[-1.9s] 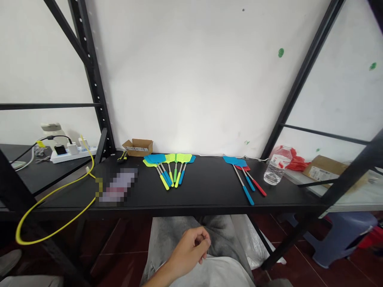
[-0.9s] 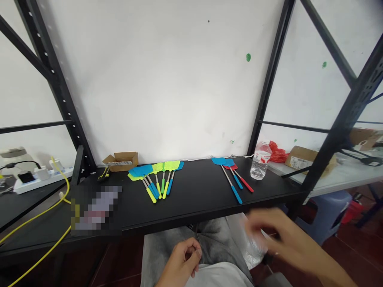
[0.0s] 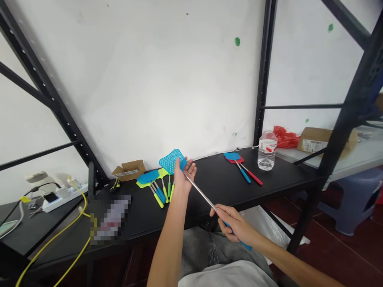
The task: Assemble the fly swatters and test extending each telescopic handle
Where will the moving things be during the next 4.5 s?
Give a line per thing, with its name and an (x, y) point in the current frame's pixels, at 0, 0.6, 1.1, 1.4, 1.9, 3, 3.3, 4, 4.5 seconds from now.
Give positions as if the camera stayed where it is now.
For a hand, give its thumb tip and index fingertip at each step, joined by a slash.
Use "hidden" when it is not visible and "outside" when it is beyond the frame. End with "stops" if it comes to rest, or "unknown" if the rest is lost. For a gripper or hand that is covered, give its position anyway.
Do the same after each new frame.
blue telescopic fly swatter: (200, 193) (211, 195) (220, 188) (231, 168) (225, 166) (226, 170) stops
blue telescopic fly swatter: (178, 181) (178, 181) (178, 181) (178, 181) (178, 179) (207, 182) (197, 194) (196, 181) (187, 181)
left hand: (180, 159)/(188, 159) (194, 160)/(202, 158) (214, 174)/(220, 172) (193, 189)/(191, 182) (184, 192)/(185, 187) (196, 203)/(201, 195) (198, 196)/(200, 209) (194, 193)/(195, 206) (187, 189)/(191, 202)
right hand: (217, 209)/(212, 216) (224, 207)/(217, 217) (231, 193)/(222, 197) (235, 177)/(232, 170) (225, 175)/(223, 170) (209, 175)/(205, 175) (198, 185)/(193, 191) (199, 153)/(199, 157) (185, 182)/(182, 189)

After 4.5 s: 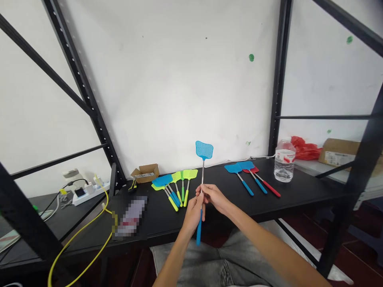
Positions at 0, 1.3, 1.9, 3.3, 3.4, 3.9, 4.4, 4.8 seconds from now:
blue telescopic fly swatter: (202, 187) (187, 197) (200, 188) (198, 171) (197, 167) (203, 147) (199, 123) (200, 122)
left hand: (203, 194)/(207, 207) (202, 195)/(205, 209) (207, 198)/(209, 213) (206, 195)/(208, 209) (205, 195)/(208, 209) (215, 200)/(214, 213) (210, 197)/(212, 193) (210, 197)/(213, 196)
right hand: (201, 186)/(198, 193) (199, 177)/(195, 182) (212, 147)/(211, 152) (206, 137)/(206, 140) (205, 133)/(205, 137) (214, 110)/(212, 120) (209, 94)/(207, 111) (211, 97)/(210, 115)

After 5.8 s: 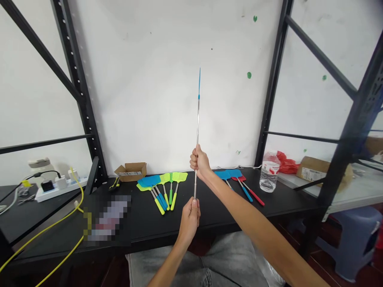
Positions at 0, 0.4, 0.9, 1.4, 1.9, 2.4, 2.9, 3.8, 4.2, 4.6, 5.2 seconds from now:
blue telescopic fly swatter: (197, 151) (185, 167) (197, 161) (201, 165) (196, 177) (192, 184) (195, 182) (198, 189) (197, 189) (198, 189) (192, 184)
right hand: (198, 141)/(198, 155) (187, 167)/(188, 180) (200, 138)/(195, 144) (207, 125)/(205, 138) (200, 147)/(198, 160) (194, 173)/(191, 180) (194, 134)/(192, 142) (192, 147)/(196, 158) (190, 146)/(193, 158) (189, 147)/(193, 157) (192, 190)/(196, 172)

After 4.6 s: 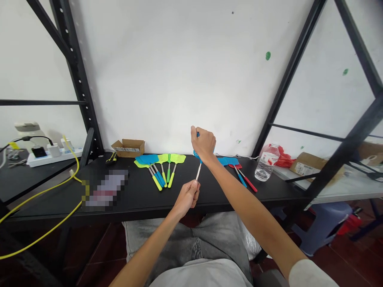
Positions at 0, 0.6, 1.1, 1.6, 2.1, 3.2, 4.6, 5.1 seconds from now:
blue telescopic fly swatter: (199, 170) (191, 165) (189, 167) (222, 168) (228, 171) stops
neon yellow telescopic fly swatter: (174, 169) (174, 169) (174, 169) (174, 169) (174, 169) (198, 166) (206, 180) (204, 182)
left hand: (197, 179)/(198, 191) (195, 176)/(197, 184) (198, 178)/(202, 178) (205, 184)/(210, 189) (205, 191)/(209, 191) (184, 180)/(189, 175) (199, 190)/(195, 199) (201, 192)/(192, 201)
right hand: (194, 127)/(195, 139) (191, 171)/(197, 154) (207, 187)/(209, 194) (225, 176)/(229, 175) (212, 200)/(207, 196) (209, 176)/(203, 176) (220, 170)/(212, 169) (217, 171)/(209, 173)

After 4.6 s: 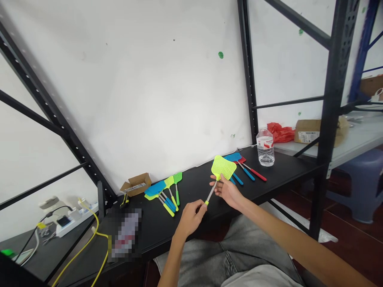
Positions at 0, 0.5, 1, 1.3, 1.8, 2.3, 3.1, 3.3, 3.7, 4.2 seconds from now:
neon yellow telescopic fly swatter: (212, 190) (211, 192) (208, 199) (208, 199) (212, 193) (211, 196) (216, 199) (217, 197) (226, 200) (216, 197)
left hand: (205, 204)/(206, 214) (207, 205)/(203, 218) (208, 205)/(202, 216) (207, 204)/(206, 219) (211, 203)/(206, 215) (211, 203)/(211, 216) (215, 195)/(221, 209) (218, 195)/(223, 210) (226, 205)/(231, 223) (220, 196)/(223, 213)
right hand: (219, 176)/(212, 178) (216, 178)/(210, 182) (210, 186)/(207, 187) (210, 185)/(209, 186) (216, 176)/(216, 179) (216, 173)/(214, 173) (220, 170)/(218, 169) (224, 165)/(222, 165) (243, 151)/(240, 151) (216, 169)/(215, 176)

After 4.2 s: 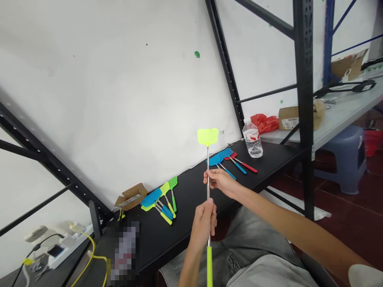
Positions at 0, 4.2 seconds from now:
right hand: (205, 171)/(204, 178) (227, 120)/(225, 121)

